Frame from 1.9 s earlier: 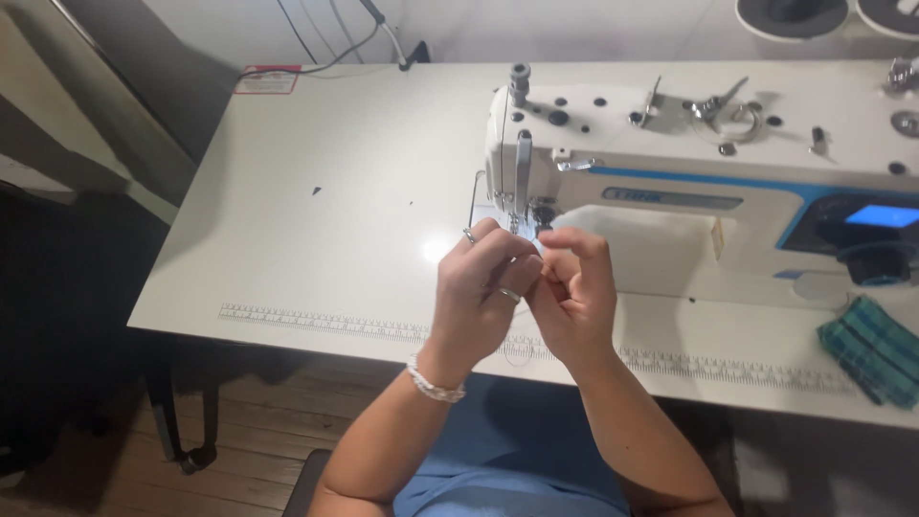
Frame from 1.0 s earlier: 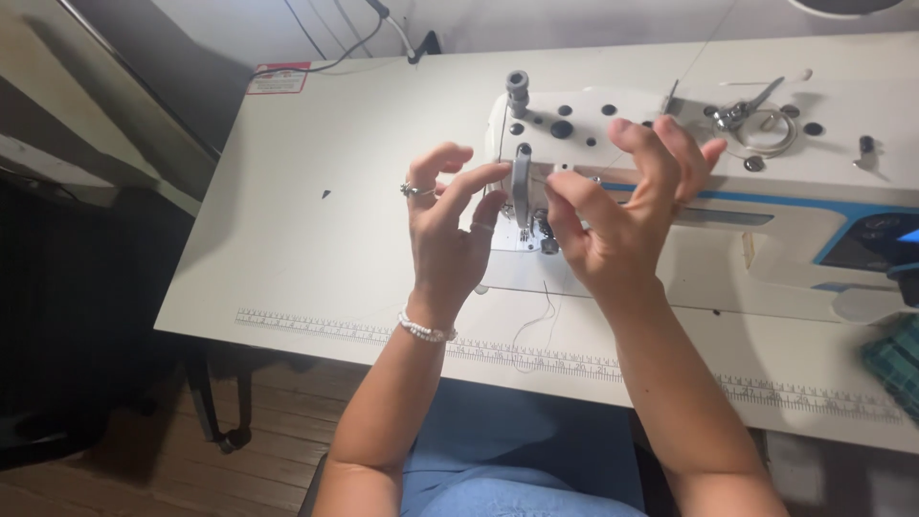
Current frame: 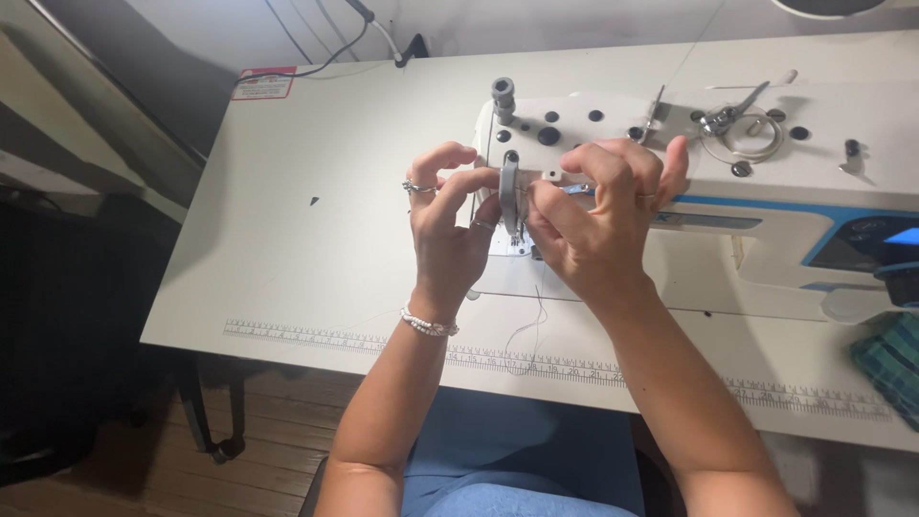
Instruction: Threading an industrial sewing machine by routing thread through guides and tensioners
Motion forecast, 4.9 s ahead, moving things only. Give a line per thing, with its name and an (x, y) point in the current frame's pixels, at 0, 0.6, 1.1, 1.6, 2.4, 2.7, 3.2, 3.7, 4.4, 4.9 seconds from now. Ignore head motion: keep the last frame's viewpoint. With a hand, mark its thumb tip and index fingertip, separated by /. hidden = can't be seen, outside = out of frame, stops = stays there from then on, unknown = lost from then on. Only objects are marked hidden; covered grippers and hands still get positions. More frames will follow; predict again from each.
black sewing thread: (526, 187) (518, 182) (502, 197) (430, 299) (518, 226) (542, 224) (512, 323) (511, 301) stops
left hand: (496, 191)/(501, 185) (494, 184)/(503, 185) (423, 163)/(422, 173) (362, 321)/(359, 335) (496, 229)/(499, 247) (529, 234)/(529, 252) (501, 429)/(503, 446) (424, 343)/(420, 343) (462, 304)/(461, 294) (459, 334)/(465, 319)
right hand: (548, 182)/(542, 205) (527, 172)/(533, 198) (543, 292)/(547, 296) (496, 349)/(494, 306) (510, 436)/(491, 424) (512, 466)/(487, 459) (798, 462)/(855, 431) (577, 338)/(577, 333) (577, 338)/(570, 336) (575, 336)/(569, 336)

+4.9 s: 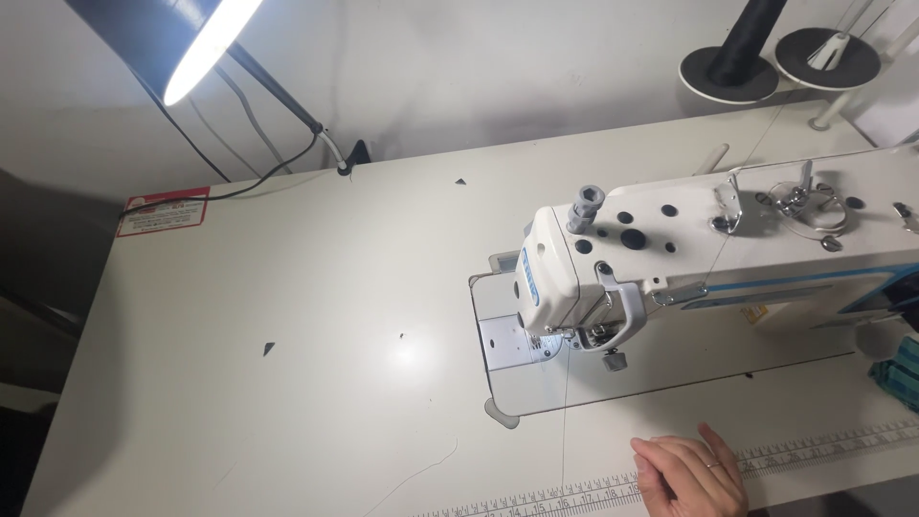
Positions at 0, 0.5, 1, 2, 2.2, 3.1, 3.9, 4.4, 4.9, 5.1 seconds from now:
white and blue sewing machine head: (790, 273) (790, 273) (790, 273) (747, 264) (734, 261) (782, 99) (713, 103) (672, 105) (661, 101) (659, 99)
left hand: (455, 463)/(454, 441) outside/(475, 490) outside unknown
right hand: (646, 448)/(635, 449) (647, 448)/(638, 444) (747, 366)/(904, 330) (667, 284)/(717, 249) (628, 296)/(716, 234) (710, 117)/(762, 26) unknown

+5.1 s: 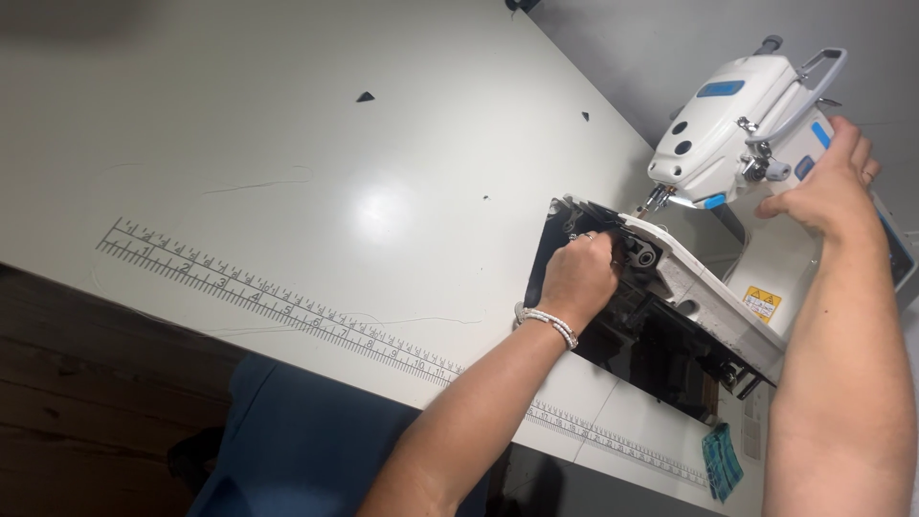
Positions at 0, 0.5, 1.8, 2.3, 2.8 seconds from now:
metal bobbin case: hidden (609, 241) (593, 229) (574, 222) (526, 211)
left hand: (597, 266)/(601, 260) (616, 239)/(620, 264) (588, 212)/(593, 222) (577, 234)/(580, 218) (515, 215)/(532, 211)

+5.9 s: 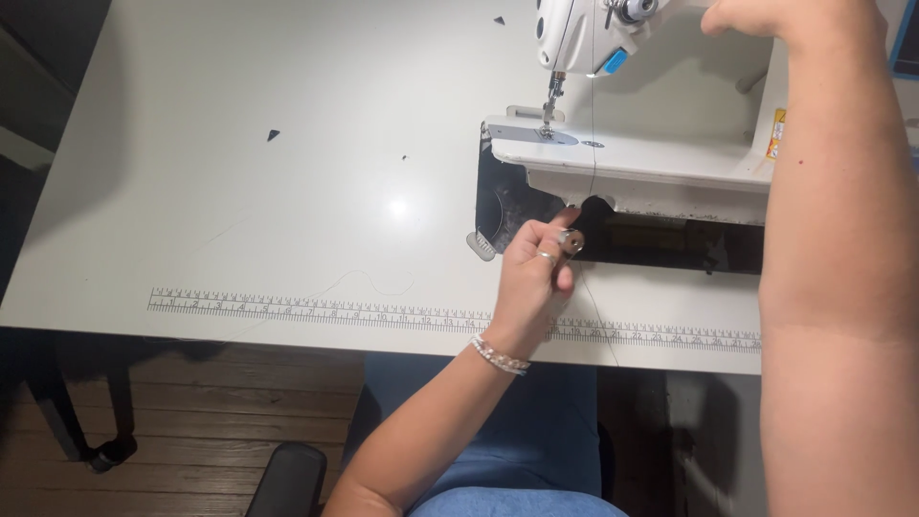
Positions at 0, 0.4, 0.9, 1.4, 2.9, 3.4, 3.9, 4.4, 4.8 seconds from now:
black sewing thread: (592, 180) (592, 180) (592, 180) (592, 180) (592, 180) (592, 180) (592, 180) (592, 180) (597, 254)
white and blue sewing machine head: (732, 72) (730, 62) hidden hidden (770, 160) stops
metal bobbin case: (570, 241) (568, 304) (495, 348) (485, 386) (517, 309) (514, 294) (423, 260) (338, 229) (338, 229)
small metal bobbin: hidden hidden hidden hidden (523, 305) (553, 296) (626, 299) (567, 302) (570, 292)
left hand: (557, 234)/(564, 246) (563, 286)/(560, 307) (493, 329)/(499, 345) (487, 372)/(489, 389) (509, 289)/(506, 298) (509, 284)/(499, 276) (367, 227)/(364, 213) (575, 323)/(569, 294) (566, 291)/(577, 267)
right hand: (735, 32)/(785, 7) (705, 37)/(747, 30) unknown

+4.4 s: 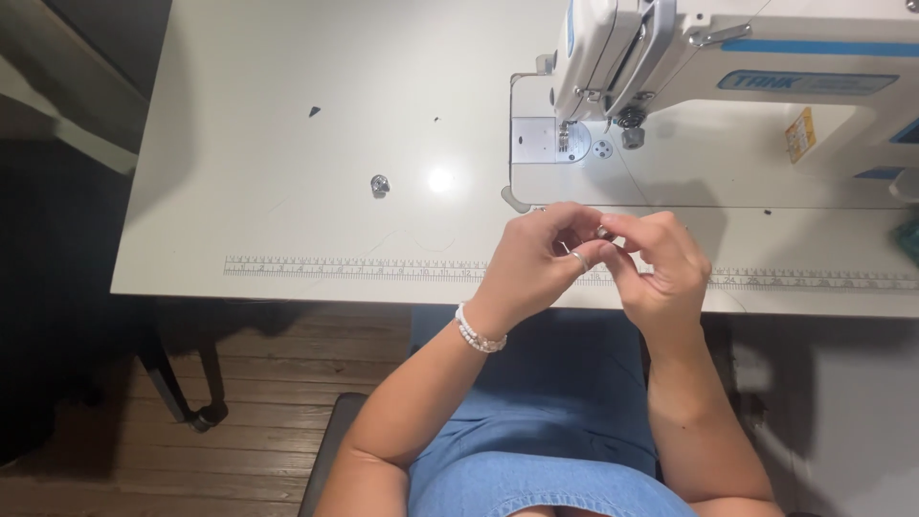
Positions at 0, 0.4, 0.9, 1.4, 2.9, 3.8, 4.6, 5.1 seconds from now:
black sewing thread: (620, 180) (639, 179) (652, 198) (653, 207) (659, 197) (647, 188) hidden hidden
small metal bobbin: (603, 233) (605, 224) (632, 236) (641, 236) (628, 232) (640, 235) outside outside
left hand: (612, 253)/(605, 227) (602, 223)/(613, 200) (638, 245)/(635, 218) (647, 247)/(645, 221) (637, 244)/(633, 219) (639, 236)/(637, 219) (580, 247)/(592, 242) (579, 237)/(591, 234)
right hand: (589, 245)/(603, 218) (600, 232)/(615, 221) (649, 222)/(642, 230) (657, 215)/(653, 225) (633, 260)/(629, 266) (634, 232)/(642, 198) outside outside

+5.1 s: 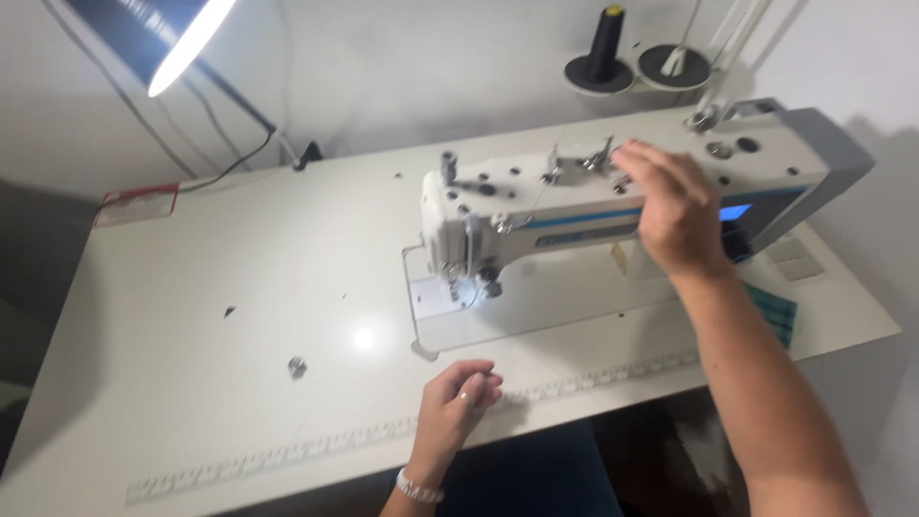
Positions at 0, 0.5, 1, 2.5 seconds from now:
black sewing thread: hidden hidden (488, 323) (561, 310)
left hand: (480, 374)/(491, 368) (504, 314)/(506, 306) (496, 387)/(501, 374) (506, 429)/(538, 440)
right hand: (651, 164)/(616, 150) (635, 176)/(614, 165) (512, 341)/(499, 335) (612, 160)/(616, 169)

